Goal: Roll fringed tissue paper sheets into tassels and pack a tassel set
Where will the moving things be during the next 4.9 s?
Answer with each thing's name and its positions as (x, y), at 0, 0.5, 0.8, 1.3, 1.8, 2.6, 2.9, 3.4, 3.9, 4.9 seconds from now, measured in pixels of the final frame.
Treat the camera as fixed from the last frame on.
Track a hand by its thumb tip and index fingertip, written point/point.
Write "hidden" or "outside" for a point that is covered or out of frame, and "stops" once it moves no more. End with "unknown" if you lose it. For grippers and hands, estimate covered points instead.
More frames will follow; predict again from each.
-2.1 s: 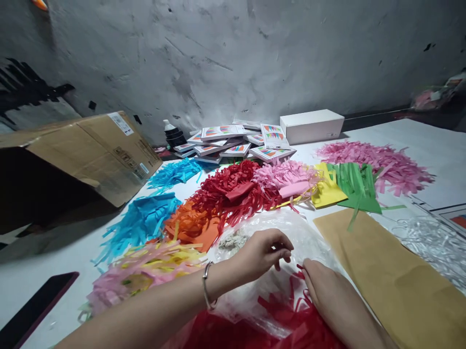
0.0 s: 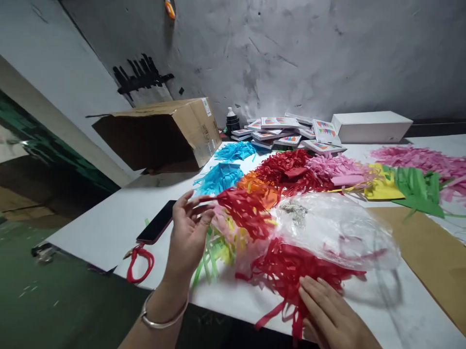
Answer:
red fringed tissue paper sheet: (295, 271) (307, 277) (310, 275) (310, 283) (314, 277) (305, 290) (297, 278) (308, 283) (306, 283) (306, 278)
left hand: (217, 214)/(205, 199) (291, 285)/(295, 286) (282, 279)/(292, 286) (278, 279)/(288, 286) (288, 285)/(300, 294) (284, 297)/(302, 295) (253, 269)/(267, 259) (295, 289)/(304, 295) (297, 294)/(304, 297) (287, 265)/(284, 272)
right hand: (316, 313)/(303, 291) (333, 300)/(333, 282) (346, 303)/(335, 281) (349, 308)/(345, 308) (333, 319)/(320, 296) (334, 317)/(313, 305) (336, 311)/(320, 299) (352, 305)/(338, 287) (372, 327)/(353, 291) (333, 270)/(333, 278)

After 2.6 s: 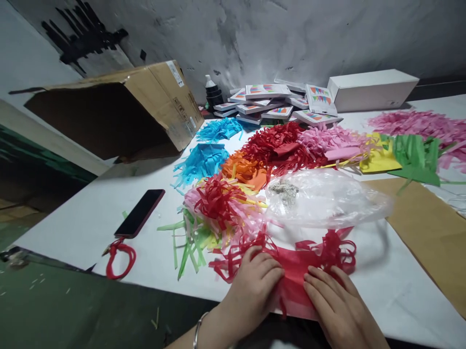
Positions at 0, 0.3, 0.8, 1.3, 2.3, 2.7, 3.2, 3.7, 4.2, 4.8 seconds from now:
red fringed tissue paper sheet: (293, 271) (285, 260) (297, 263) (296, 263) (295, 257) (292, 251) (294, 254) (293, 258) (290, 256) (293, 265)
left hand: (272, 281)/(290, 277) (239, 256)/(254, 245) (283, 272)/(293, 277) (286, 276)/(292, 278) (276, 248)/(273, 255) (277, 249)/(273, 254) (282, 262)/(288, 257) (275, 250)/(275, 254) (283, 260)/(282, 247) (276, 262)/(277, 271)
right hand: (322, 298)/(301, 286) (324, 290)/(309, 280) (340, 282)/(327, 266) (361, 308)/(343, 276) (322, 250)/(322, 257) (308, 287)/(288, 275) (305, 266)/(298, 261) (311, 254)/(310, 265) (302, 262)/(297, 272) (316, 264)/(309, 267)

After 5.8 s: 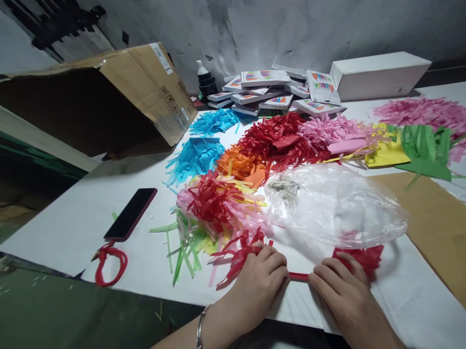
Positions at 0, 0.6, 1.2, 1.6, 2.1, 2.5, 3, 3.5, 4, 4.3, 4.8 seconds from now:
red fringed tissue paper sheet: (298, 277) (299, 274) (309, 306) (308, 302) (302, 286) (320, 243) (316, 238) (315, 242) (317, 245) (317, 246) (320, 249)
left hand: (288, 274)/(289, 279) (290, 279)/(289, 281) (326, 330)/(321, 331) (338, 328)/(321, 325) (312, 295)/(320, 288) (318, 252)/(317, 249) (309, 197)/(312, 201) (310, 199)/(312, 202) (316, 203)/(315, 207) (313, 200)/(319, 203) (319, 202)/(324, 203)
right hand: (320, 281)/(307, 283) (315, 278)/(305, 278) (345, 337)/(315, 316) (334, 319)/(324, 302) unknown

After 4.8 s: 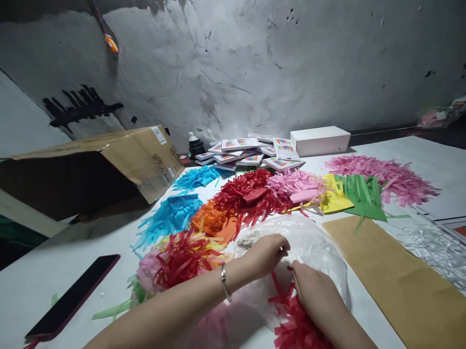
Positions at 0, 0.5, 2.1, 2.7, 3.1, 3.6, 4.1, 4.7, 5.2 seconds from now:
red fringed tissue paper sheet: (295, 318) (281, 341) outside outside (182, 300) (169, 303) stops
stack of orange fringed tissue paper: (215, 222) (215, 222) (215, 222) (215, 222) (215, 222) (215, 222) (211, 222) (213, 231) (196, 254)
left hand: (283, 256)/(289, 257) (267, 329)/(261, 317) outside outside (142, 273)/(157, 266) (221, 243)/(221, 245) (215, 244)/(220, 240) (202, 210)/(210, 208) (174, 227)/(195, 222)
right hand: (300, 271)/(294, 280) (274, 326)/(273, 345) unknown

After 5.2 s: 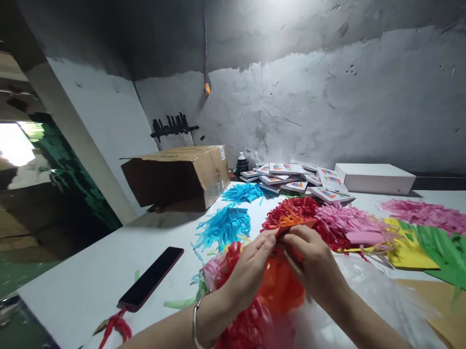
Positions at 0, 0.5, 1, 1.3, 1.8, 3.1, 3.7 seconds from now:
stack of orange fringed tissue paper: (281, 268) (298, 314) (302, 320) (303, 319) (300, 313) (302, 316) (314, 337)
left hand: (278, 237)/(285, 236) (291, 314)/(291, 311) (300, 335)/(300, 326) (302, 334)/(305, 333) (304, 347)/(306, 336) outside outside
right hand: (284, 243)/(276, 245) (292, 319)/(293, 319) (306, 335)/outside (326, 338)/(314, 336) outside outside/(318, 332) outside

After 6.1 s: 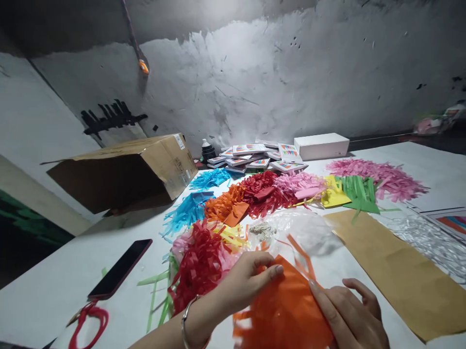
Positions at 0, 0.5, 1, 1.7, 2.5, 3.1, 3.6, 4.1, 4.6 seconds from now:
orange fringed tissue paper sheet: (285, 310) (329, 316) (327, 295) (301, 304) (290, 297) (290, 296) (288, 299) (288, 305) (283, 302)
left hand: (289, 265)/(277, 285) outside/(367, 347) (272, 293)/(278, 289) (289, 338)/(296, 326) (279, 320)/(290, 319) (269, 288)/(273, 296) (279, 286)/(281, 274) (272, 294)/(275, 303) (270, 289)/(269, 296)
right hand: (333, 315)/(309, 283) (349, 302)/(337, 277) (373, 345)/(338, 321) (350, 312)/(341, 285) (305, 322)/(296, 317) (303, 280)/(310, 293) (301, 297)/(295, 298) (307, 298)/(302, 303) (295, 292)/(288, 296)

